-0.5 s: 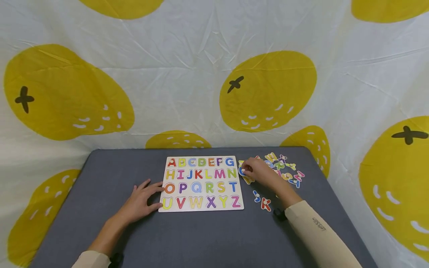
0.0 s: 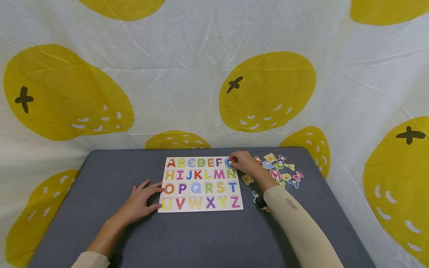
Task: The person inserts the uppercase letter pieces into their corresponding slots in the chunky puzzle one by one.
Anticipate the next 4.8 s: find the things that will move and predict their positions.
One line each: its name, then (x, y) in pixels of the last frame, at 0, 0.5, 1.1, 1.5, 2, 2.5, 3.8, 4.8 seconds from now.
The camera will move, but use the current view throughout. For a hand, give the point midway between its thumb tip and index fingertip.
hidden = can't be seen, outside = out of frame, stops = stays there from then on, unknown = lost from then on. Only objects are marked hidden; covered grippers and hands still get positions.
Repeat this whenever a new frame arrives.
yellow letter H piece: (247, 179) (247, 179) (247, 179) (247, 179) (247, 179) (247, 180) (221, 175) (176, 175)
right hand: (234, 164) (231, 163) (232, 162) (239, 164) (250, 175) (251, 180) (224, 175) (180, 177)

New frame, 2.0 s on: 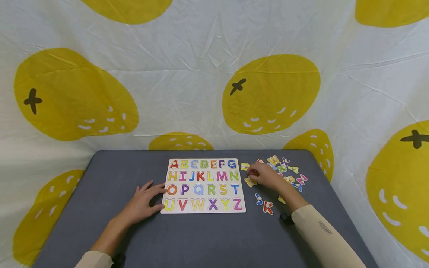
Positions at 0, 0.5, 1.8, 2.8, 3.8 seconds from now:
yellow letter H piece: (250, 182) (250, 182) (223, 177) (179, 176) (173, 176)
right hand: (253, 177) (254, 182) (227, 177) (182, 178) (175, 174)

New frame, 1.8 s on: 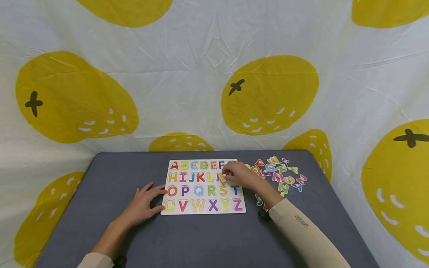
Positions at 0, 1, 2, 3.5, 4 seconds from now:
yellow letter H piece: (223, 177) (179, 177) (173, 177) stops
right hand: (227, 177) (182, 179) (175, 175) (243, 176) (266, 179)

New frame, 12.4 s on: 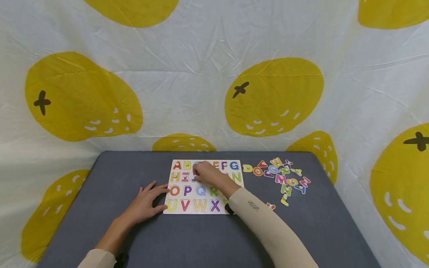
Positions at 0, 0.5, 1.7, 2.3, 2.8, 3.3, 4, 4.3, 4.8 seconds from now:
red letter K piece: (271, 207) (271, 207) (271, 207) (271, 207) (270, 210) (271, 211) (252, 198) (241, 191) (222, 183)
right hand: (198, 178) (199, 178) (225, 172) (254, 191) (272, 212) (274, 212) (256, 199) (244, 191) (225, 184)

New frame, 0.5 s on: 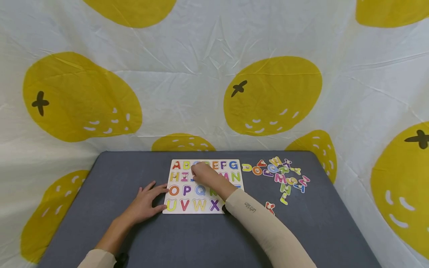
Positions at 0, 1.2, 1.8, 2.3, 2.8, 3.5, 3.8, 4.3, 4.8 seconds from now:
red letter K piece: (270, 208) (270, 208) (270, 208) (269, 208) (270, 210) (252, 197) (241, 190) (221, 182) (207, 178)
right hand: (199, 177) (225, 172) (253, 190) (272, 211) (273, 211) (255, 198) (243, 191) (224, 183) (209, 178)

